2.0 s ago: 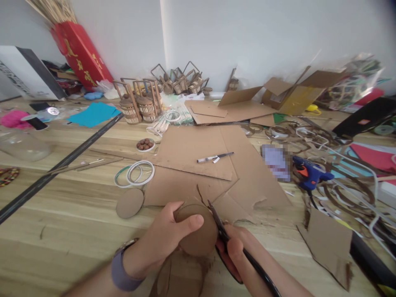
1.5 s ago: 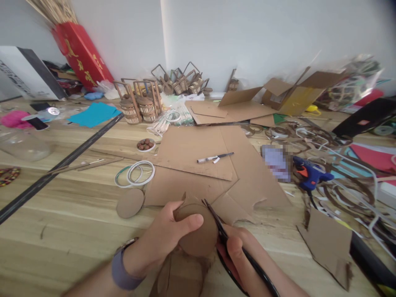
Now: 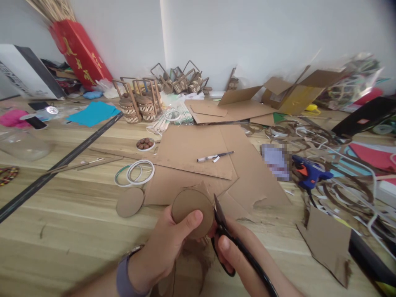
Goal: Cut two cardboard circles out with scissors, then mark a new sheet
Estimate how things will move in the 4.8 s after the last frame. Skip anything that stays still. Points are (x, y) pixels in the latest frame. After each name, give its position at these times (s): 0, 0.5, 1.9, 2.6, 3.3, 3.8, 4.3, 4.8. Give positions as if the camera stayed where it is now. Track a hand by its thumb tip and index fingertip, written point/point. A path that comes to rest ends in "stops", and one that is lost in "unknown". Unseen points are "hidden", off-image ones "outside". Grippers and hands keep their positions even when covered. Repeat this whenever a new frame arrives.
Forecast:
brown cardboard circle: (193, 214) (194, 215) (194, 215) (192, 220) (193, 223) stops
right hand: (213, 237)/(217, 254) (211, 239)/(204, 242) (215, 232)/(216, 246) (213, 246)/(208, 241) (214, 244)/(218, 254) (212, 241)/(214, 252) (215, 255)/(214, 248) (215, 248)/(217, 249)

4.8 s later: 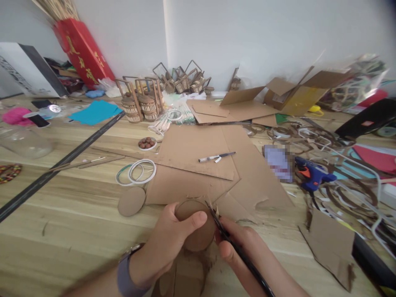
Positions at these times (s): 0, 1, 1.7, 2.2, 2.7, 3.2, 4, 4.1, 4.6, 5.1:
brown cardboard circle: (196, 224) (195, 224) (198, 228) (198, 229) stops
left hand: (207, 211)/(199, 206) (206, 211)/(198, 205) (210, 216)/(208, 213) (211, 217)/(209, 211) (210, 216)/(206, 210) (212, 217)/(210, 213) (215, 221)/(214, 216) stops
right hand: (217, 248)/(219, 249) (214, 243)/(220, 250) (218, 260)/(218, 250) (218, 253)/(222, 255) (216, 248)/(223, 255) (222, 254)/(224, 251) (220, 253)/(226, 254) (220, 254)/(227, 255) (218, 253)/(228, 256) (216, 250)/(229, 253)

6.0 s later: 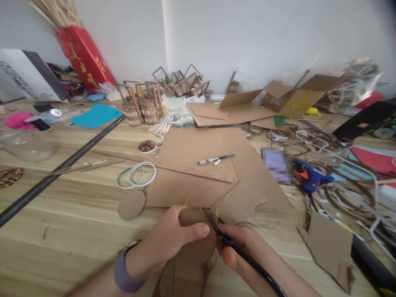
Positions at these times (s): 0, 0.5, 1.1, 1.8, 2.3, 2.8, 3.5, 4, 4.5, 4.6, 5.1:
black scissors: (230, 243) (228, 240) (228, 241) (229, 241) (229, 241) (228, 241) (229, 243) (227, 243) (231, 228) (227, 235) (227, 239)
brown cardboard circle: (197, 236) (197, 234) (197, 235) (196, 235) (198, 237) (197, 238) (197, 239) (197, 241) (201, 216) (197, 221) (195, 226)
left hand: (214, 227)/(210, 221) (213, 225)/(210, 219) (213, 229)/(212, 222) (212, 229)/(211, 219) (214, 231)/(212, 222) (213, 234)/(209, 220) (212, 237)/(206, 222) (213, 238)/(209, 223) (210, 216)/(208, 210) (209, 213)/(207, 207) (207, 213)/(204, 211)
right hand: (223, 254)/(227, 259) (220, 248)/(227, 257) (218, 248)/(225, 258) (219, 254)/(229, 260) (220, 253)/(228, 260) (218, 254)/(231, 261) (219, 256)/(229, 258) (218, 254)/(231, 261) (218, 240)/(225, 246) (216, 245)/(223, 247) (221, 250)/(219, 251)

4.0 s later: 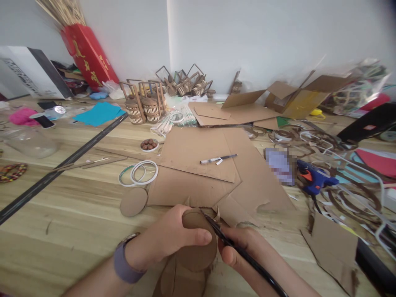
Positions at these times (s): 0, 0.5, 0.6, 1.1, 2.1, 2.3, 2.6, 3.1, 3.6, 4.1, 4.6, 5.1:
black scissors: (230, 243) (234, 228) (230, 235) stops
brown cardboard circle: (199, 240) (203, 216) (199, 221) (197, 226) (197, 226) (198, 227) (198, 229) (197, 225) (201, 233) stops
left hand: (215, 238)/(211, 223) (212, 216)/(210, 210) (211, 212)/(209, 207) (209, 212)/(206, 210) (210, 215)/(206, 212) (212, 215)/(208, 212) (215, 216)/(212, 220) (208, 210)/(203, 208) (216, 220)/(213, 216) stops
right hand: (221, 254)/(233, 261) (221, 239)/(226, 246) (218, 244)/(225, 247) (223, 250)/(221, 251) (226, 247)/(221, 253) (225, 250)/(216, 250) (230, 249)/(220, 254) (230, 246)/(219, 252) (231, 249)/(229, 260) (226, 241)/(222, 258) (224, 239)/(213, 254) (222, 239)/(224, 259)

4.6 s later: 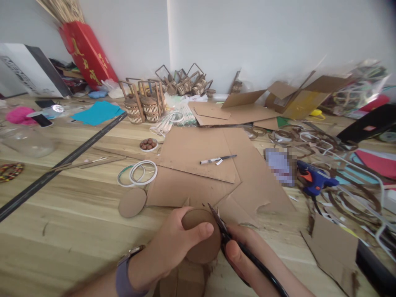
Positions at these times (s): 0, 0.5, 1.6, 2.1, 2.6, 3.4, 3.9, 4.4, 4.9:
brown cardboard circle: (201, 236) (200, 235) (196, 221) (201, 228) (201, 230) (201, 231) (199, 221) (198, 224) (198, 225)
left hand: (217, 224)/(214, 217) (217, 224)/(213, 218) (209, 210)/(204, 208) (214, 219)/(211, 218) (215, 223)/(211, 215) (215, 222)/(213, 216) (211, 215)/(208, 209) (214, 216)/(210, 216) (215, 218)/(213, 219)
right hand: (224, 242)/(213, 256) (222, 242)/(224, 261) (227, 236)/(205, 221) (231, 243)/(226, 255) unknown

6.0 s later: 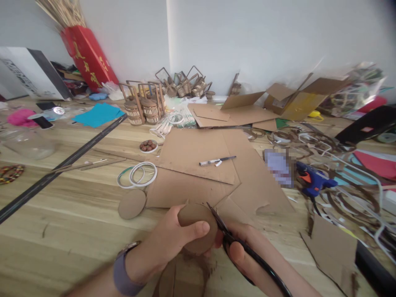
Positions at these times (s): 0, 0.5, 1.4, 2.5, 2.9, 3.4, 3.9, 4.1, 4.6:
black scissors: (230, 238) (230, 237) (230, 238) (230, 238) (230, 237) (230, 239) (230, 239) (234, 235) (239, 231)
brown cardboard circle: (198, 229) (199, 231) (199, 233) (199, 228) (200, 229) (200, 230) (203, 241) (206, 243) (204, 235)
left hand: (214, 224)/(212, 225) (215, 227)/(213, 228) (216, 233)/(215, 231) (213, 220)/(210, 218) (214, 223)/(210, 221) (214, 226)/(213, 224) (219, 235)/(217, 229) (224, 242)/(223, 230) (219, 231)/(217, 225)
right hand: (233, 246)/(220, 255) (227, 245)/(226, 257) (229, 249)/(221, 261) (227, 250)/(220, 254) (225, 244)/(222, 259) (227, 251)/(219, 259) (224, 250)/(220, 263) (236, 247)/(223, 253) (232, 246)/(225, 241)

